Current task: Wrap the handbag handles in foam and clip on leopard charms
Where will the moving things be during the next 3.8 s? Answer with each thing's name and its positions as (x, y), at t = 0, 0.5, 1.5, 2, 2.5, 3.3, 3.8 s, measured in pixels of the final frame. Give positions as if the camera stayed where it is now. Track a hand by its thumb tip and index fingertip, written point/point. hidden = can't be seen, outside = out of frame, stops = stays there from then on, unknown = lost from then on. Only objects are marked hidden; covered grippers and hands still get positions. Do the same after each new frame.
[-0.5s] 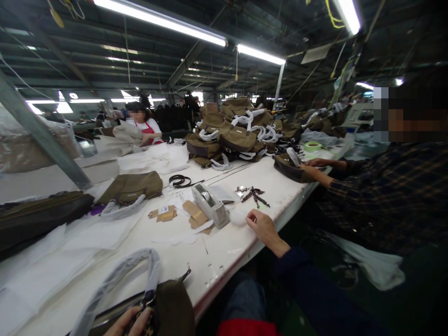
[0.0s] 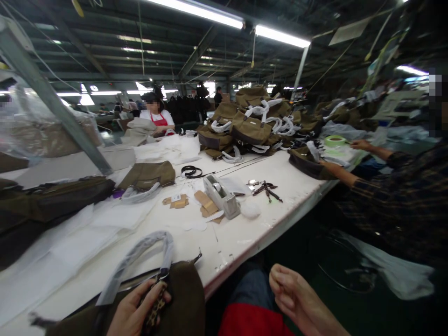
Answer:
leopard charm with dark cords: (155, 308) (150, 315) (147, 316) (148, 313) (149, 309) (149, 305) (158, 306)
left hand: (164, 282)/(167, 289) (161, 287)/(164, 293) (161, 286)/(163, 293) (163, 289)/(168, 283) (162, 290)/(163, 287) (162, 290)/(160, 293) (151, 290)/(155, 298)
right hand: (276, 270)/(280, 283) (177, 299)/(180, 301) (185, 289)/(186, 289) (154, 264)/(155, 271) (169, 292)/(172, 294) stops

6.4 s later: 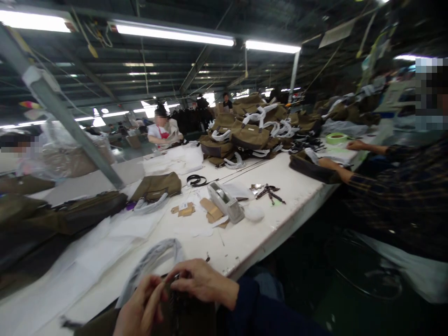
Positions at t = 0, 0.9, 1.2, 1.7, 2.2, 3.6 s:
olive handbag with foam-wrapped handles: (168, 319) outside outside outside outside outside
leopard charm with dark cords: (176, 299) (179, 291) (179, 292) (179, 296) (185, 288) (182, 291)
left hand: (168, 289)/(163, 296) (172, 276)/(176, 273) (173, 276)/(179, 273) (173, 278)/(172, 284) (153, 282)/(157, 292) (172, 271)/(176, 276)
right hand: (173, 290)/(167, 284) (183, 276)/(182, 278) (181, 273)/(181, 274) (176, 278)/(177, 276) (200, 268)/(201, 271) (174, 265)/(177, 267)

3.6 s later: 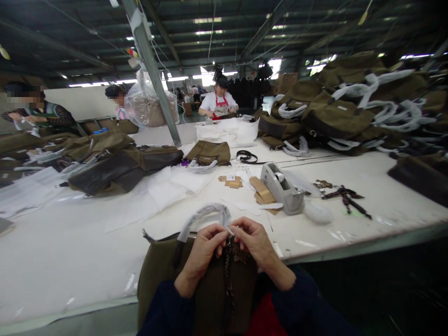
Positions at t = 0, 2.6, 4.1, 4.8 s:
olive handbag with foam-wrapped handles: (197, 287) (197, 287) (200, 261) (196, 267)
leopard charm with dark cords: (234, 253) (235, 249) (230, 242) (233, 240)
left hand: (228, 232)/(229, 237) (234, 234)/(232, 242) (175, 220)/(172, 208) (228, 238)/(224, 240)
right hand: (231, 228)/(230, 230) (232, 233)/(232, 236) (235, 228)/(232, 217) (247, 249)/(241, 235)

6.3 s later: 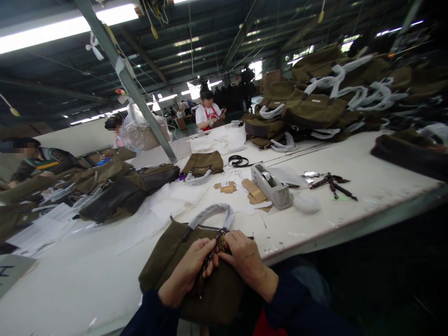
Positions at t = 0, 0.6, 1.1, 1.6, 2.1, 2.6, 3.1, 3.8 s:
leopard charm with dark cords: (218, 248) (216, 248) (218, 245) (210, 260) (209, 260) (215, 248) stops
right hand: (217, 253)/(226, 247) (220, 256)/(223, 246) (236, 224)/(242, 232) (219, 245)/(220, 249) (216, 256)/(214, 260) (197, 205)/(198, 206) (189, 201)/(189, 195) (187, 196)/(189, 197)

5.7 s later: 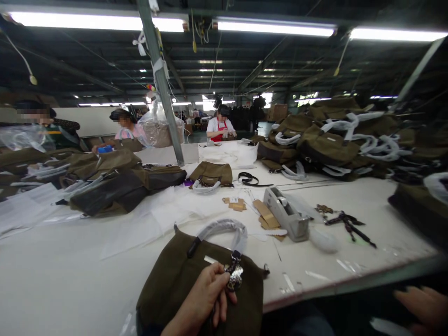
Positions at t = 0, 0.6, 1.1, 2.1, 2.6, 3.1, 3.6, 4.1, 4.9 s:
leopard charm with dark cords: (234, 276) (235, 273) (234, 271) (244, 257) (241, 285) (245, 286) (248, 286) (249, 288) (239, 283)
white foam sheet: (193, 203) (202, 205) (225, 223) (226, 299) outside outside outside (217, 331) (210, 301)
left hand: (233, 271)/(229, 282) (235, 267)/(229, 280) (234, 266)/(231, 279) (251, 249)/(242, 263) (246, 274)/(236, 284) (249, 277)/(239, 287) (252, 284)/(241, 294) (252, 284)/(241, 291) (235, 279)/(234, 280)

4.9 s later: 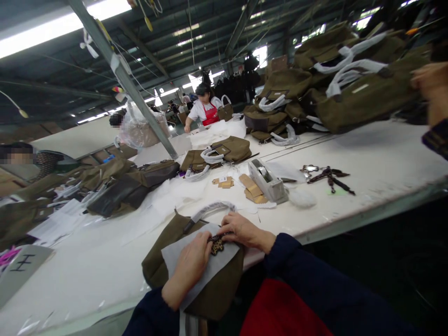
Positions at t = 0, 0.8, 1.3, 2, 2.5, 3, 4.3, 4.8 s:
white foam sheet: (199, 261) (197, 256) (197, 256) (195, 248) (190, 249) (192, 248) (189, 253) (189, 253)
left hand: (210, 243)/(212, 244) (214, 247)/(220, 232) (214, 248)/(221, 242) (207, 240)/(213, 246) (212, 247)/(218, 243) (210, 248)/(217, 241) (213, 238)/(216, 243) (216, 240)/(221, 238)
right hand: (222, 240)/(218, 238) (221, 244)/(218, 238) (230, 269)/(219, 248) (215, 236)/(218, 235) (216, 235)/(218, 235) (209, 227)/(206, 226) (220, 257)/(214, 242) (221, 258)/(216, 242)

